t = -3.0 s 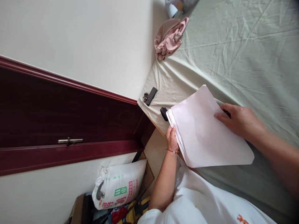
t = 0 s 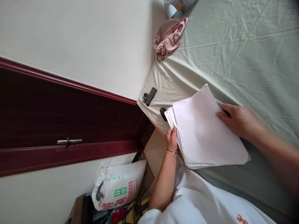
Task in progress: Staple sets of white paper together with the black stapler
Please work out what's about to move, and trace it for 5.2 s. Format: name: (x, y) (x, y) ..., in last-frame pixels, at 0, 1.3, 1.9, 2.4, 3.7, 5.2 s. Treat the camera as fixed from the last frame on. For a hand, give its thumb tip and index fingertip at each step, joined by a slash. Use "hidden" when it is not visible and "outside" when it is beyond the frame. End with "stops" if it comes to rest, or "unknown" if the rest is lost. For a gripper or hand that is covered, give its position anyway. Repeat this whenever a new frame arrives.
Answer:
right hand: (218, 114)/(222, 118) (217, 115)/(220, 119) (215, 114)/(215, 116) (213, 116)/(211, 117) (214, 116)/(215, 119) (214, 115)/(217, 119)

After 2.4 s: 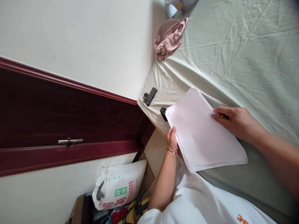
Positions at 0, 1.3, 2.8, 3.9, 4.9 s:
stack of white paper: (202, 133) (203, 133) (206, 134) (205, 134) (172, 114)
left hand: (174, 126)/(177, 125) (176, 127)/(178, 126) (174, 127)/(178, 127) (179, 128)/(179, 126) (156, 125)/(159, 119)
right hand: (213, 116)/(211, 117) (214, 116)/(215, 119) (214, 115)/(218, 119) (215, 116)/(217, 120) (203, 130)/(210, 135)

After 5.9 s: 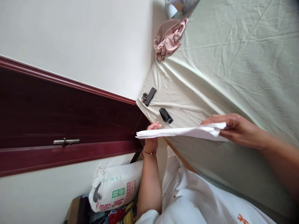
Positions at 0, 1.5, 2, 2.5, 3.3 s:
stack of white paper: (182, 133) (182, 132) (187, 121) (182, 126) (192, 144)
right hand: (209, 133)/(204, 133) (207, 134)/(204, 131) (205, 126)/(217, 133) unknown

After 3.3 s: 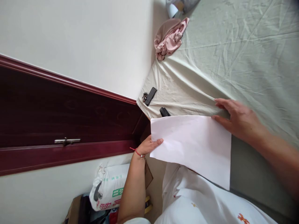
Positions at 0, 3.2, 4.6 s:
stack of white paper: (192, 143) (200, 130) (193, 131)
left hand: (162, 140)/(164, 137) (169, 125)/(164, 119) (172, 128)/(172, 125)
right hand: (213, 116)/(213, 102) (215, 121)/(215, 122) (209, 125)/(212, 129)

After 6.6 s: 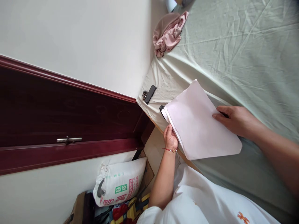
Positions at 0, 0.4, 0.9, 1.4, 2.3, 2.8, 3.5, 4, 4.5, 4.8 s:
left hand: (171, 125)/(172, 126) (175, 126)/(172, 128) (172, 128)/(171, 127) (174, 127)/(165, 120) (174, 127)/(171, 127) (170, 126)/(170, 127) (171, 126)/(172, 124) stops

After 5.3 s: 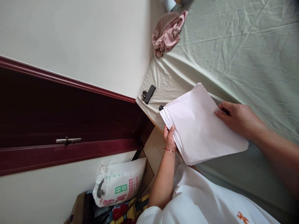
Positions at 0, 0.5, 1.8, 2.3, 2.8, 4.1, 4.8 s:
left hand: (174, 126)/(171, 123) (173, 126)/(165, 121) (173, 126)/(174, 125) stops

